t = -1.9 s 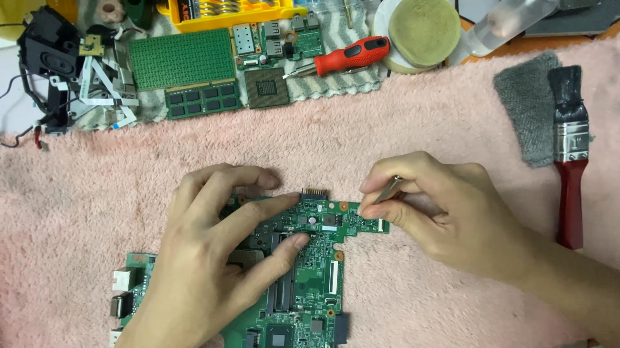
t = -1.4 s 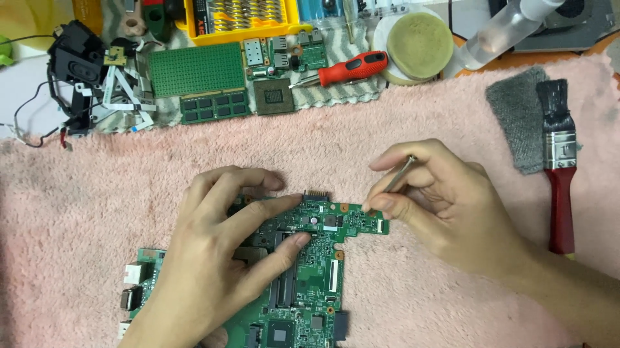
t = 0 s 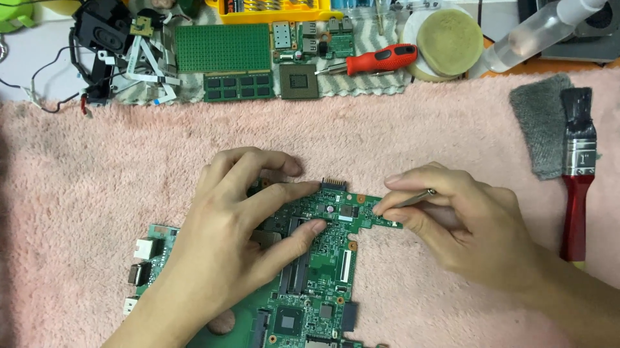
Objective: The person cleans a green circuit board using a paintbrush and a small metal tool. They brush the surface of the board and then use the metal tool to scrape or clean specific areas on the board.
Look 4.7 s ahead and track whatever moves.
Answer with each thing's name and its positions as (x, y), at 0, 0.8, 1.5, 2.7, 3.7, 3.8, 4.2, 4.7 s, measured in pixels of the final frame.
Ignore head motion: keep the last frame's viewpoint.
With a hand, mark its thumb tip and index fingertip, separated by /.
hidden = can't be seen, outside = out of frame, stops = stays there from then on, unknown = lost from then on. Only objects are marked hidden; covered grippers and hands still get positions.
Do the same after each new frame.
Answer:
small thin metal tool: (412, 201) (417, 210) hidden hidden (447, 225) (447, 229) hidden hidden
right hand: (393, 219)/(393, 184) (399, 218)/(394, 192) (400, 231)/(390, 217) (395, 233)/(398, 213) (416, 225)/(409, 215) (414, 226)/(405, 217) (404, 231)/(403, 216) (396, 231)/(414, 229)

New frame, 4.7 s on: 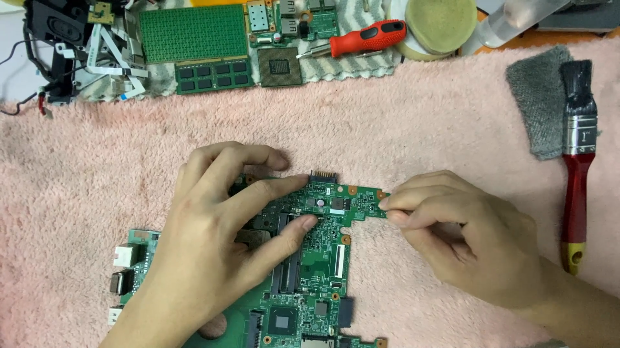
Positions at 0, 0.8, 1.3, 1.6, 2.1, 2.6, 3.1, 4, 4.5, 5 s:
small thin metal tool: hidden hidden hidden hidden hidden hidden hidden hidden (443, 192) (436, 162)
right hand: (390, 222)/(409, 219) (395, 219)/(412, 221) (389, 219)/(406, 220) (389, 220)/(407, 223) (387, 219)/(406, 222) (383, 217)/(400, 223) (379, 225)/(400, 224) (385, 219)/(403, 224) (410, 205)/(428, 193) (407, 190)/(432, 119)

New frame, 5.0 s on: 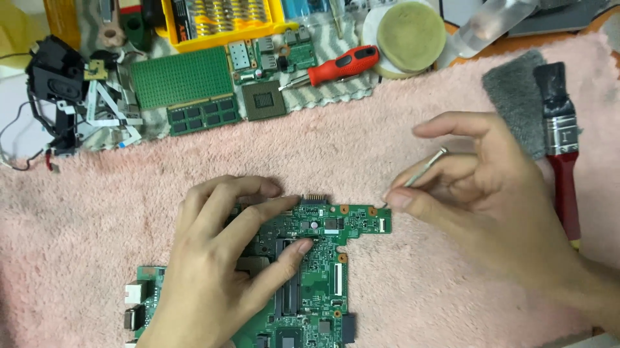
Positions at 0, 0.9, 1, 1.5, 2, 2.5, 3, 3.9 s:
small thin metal tool: (418, 174) (393, 167) (392, 172) (388, 197) (389, 196) (390, 194) (391, 192) (377, 191)
right hand: (394, 203)/(411, 134) (377, 195)/(375, 132) (377, 198)/(370, 141) (379, 211)/(372, 172) (365, 222)/(370, 200) (364, 221)/(368, 207) (375, 209)/(379, 172) (367, 209)/(361, 177)

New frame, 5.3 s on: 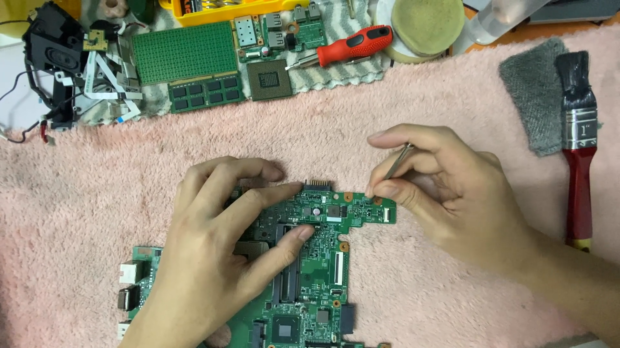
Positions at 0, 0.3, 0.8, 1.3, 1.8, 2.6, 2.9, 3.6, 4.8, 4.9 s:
right hand: (379, 191)/(375, 141) (381, 187)/(378, 140) (376, 194)/(372, 148) (376, 192)/(379, 144) (376, 191)/(373, 148) (374, 193)/(373, 149) (374, 192)/(374, 147) (372, 195)/(372, 152) stops

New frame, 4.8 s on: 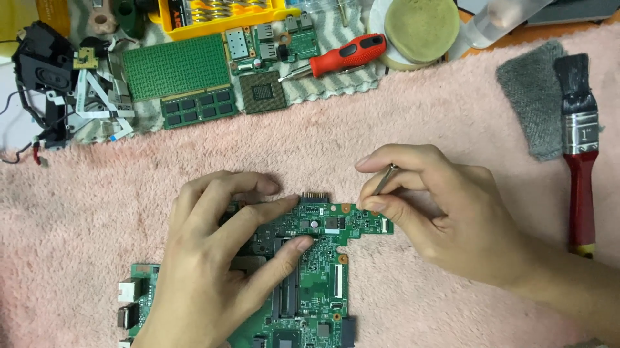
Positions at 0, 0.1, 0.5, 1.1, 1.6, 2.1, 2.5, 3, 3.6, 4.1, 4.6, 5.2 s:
left hand: (307, 241)/(295, 202) (307, 242)/(294, 202) (305, 241)/(293, 202) (305, 239)/(293, 200) (307, 241)/(295, 203) (306, 241)/(295, 203) (309, 248)/(323, 222) (314, 255)/(327, 222) (309, 253)/(334, 219) (307, 253)/(332, 223) stops

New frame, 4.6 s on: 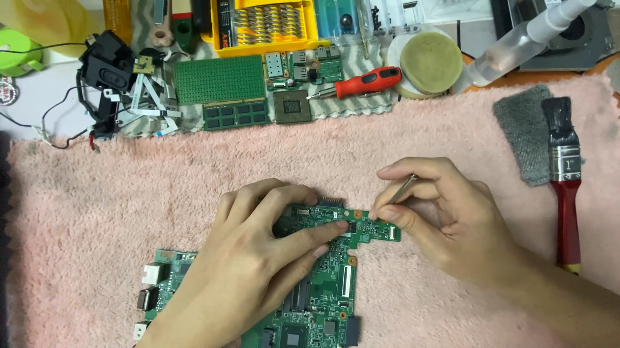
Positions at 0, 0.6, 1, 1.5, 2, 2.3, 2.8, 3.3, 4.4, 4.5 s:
right hand: (384, 216)/(383, 174) (383, 218)/(380, 180) (380, 219)/(380, 180) (379, 222)/(376, 182) (380, 220)/(379, 183) (380, 223)/(380, 188) (380, 224)/(382, 191) (379, 223)/(382, 191) (384, 220)/(386, 182) (384, 221)/(384, 182)

